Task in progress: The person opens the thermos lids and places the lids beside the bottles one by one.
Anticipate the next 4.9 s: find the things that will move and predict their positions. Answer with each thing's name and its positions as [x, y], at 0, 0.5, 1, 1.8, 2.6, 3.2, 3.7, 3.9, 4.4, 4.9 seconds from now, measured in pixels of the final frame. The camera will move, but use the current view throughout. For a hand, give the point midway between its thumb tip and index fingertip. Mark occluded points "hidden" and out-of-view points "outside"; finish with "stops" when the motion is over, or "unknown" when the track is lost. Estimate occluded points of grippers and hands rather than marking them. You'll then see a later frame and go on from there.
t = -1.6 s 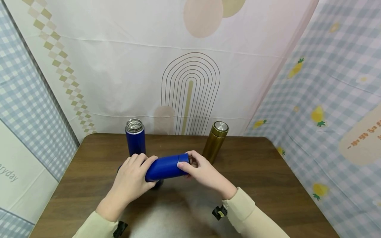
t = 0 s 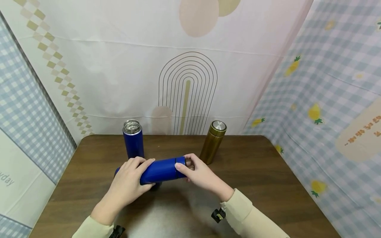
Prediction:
right hand: [181, 162] [180, 164] [178, 167] [179, 166] [178, 169] [181, 158] [181, 162] [181, 163] [178, 165] [181, 161]

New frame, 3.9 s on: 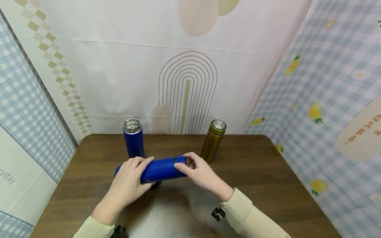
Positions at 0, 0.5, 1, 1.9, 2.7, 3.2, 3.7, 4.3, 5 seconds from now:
right hand: [181, 162] [178, 164] [180, 160] [180, 162] [181, 163] [181, 161] [180, 167] [179, 170] [183, 164]

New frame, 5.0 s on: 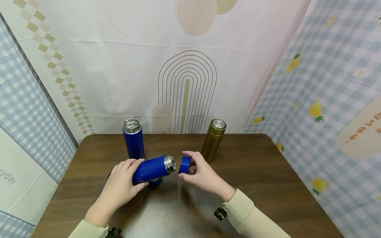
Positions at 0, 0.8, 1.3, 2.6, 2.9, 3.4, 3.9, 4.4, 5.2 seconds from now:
slim blue thermos bottle: [144, 172] [158, 154] [162, 142] [162, 144] [162, 143] [163, 143] [163, 143] [168, 140] [169, 140]
blue thermos lid: [185, 165] [189, 165] [191, 165] [177, 171] [177, 172] [177, 171] [176, 171] [176, 170] [179, 175]
left hand: [147, 172] [162, 154] [165, 141] [163, 143] [164, 143] [164, 143] [165, 142] [169, 141] [167, 146]
right hand: [182, 164] [187, 161] [189, 164] [178, 171] [178, 172] [178, 172] [179, 173] [178, 173] [191, 170]

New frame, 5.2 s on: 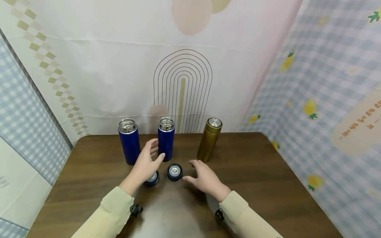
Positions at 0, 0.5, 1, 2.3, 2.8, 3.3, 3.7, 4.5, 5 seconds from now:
gold thermos bottle: [208, 141] [208, 141] [208, 141] [202, 148] [193, 154] [171, 168] [155, 172] [151, 174] [154, 177]
gold thermos lid with silver top: [214, 125] [214, 125] [214, 125] [206, 137] [199, 136] [187, 146] [180, 155] [180, 162] [182, 162]
left hand: [163, 146] [174, 150] [192, 148] [205, 148] [200, 153] [181, 165] [165, 168] [162, 171] [165, 174]
right hand: [188, 169] [210, 160] [223, 138] [206, 137] [198, 138] [186, 145] [178, 154] [176, 163] [175, 164]

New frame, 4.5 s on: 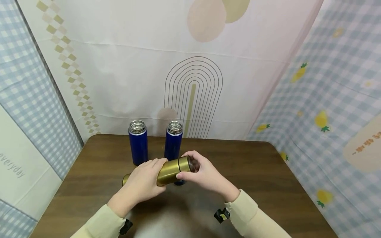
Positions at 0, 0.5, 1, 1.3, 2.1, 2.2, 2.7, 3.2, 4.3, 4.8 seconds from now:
left hand: [168, 174] [171, 177] [169, 173] [170, 171] [169, 175] [168, 175] [168, 175] [168, 173] [172, 175] [175, 178]
right hand: [182, 166] [182, 168] [186, 160] [186, 162] [185, 166] [185, 167] [186, 168] [187, 161] [191, 166] [191, 165]

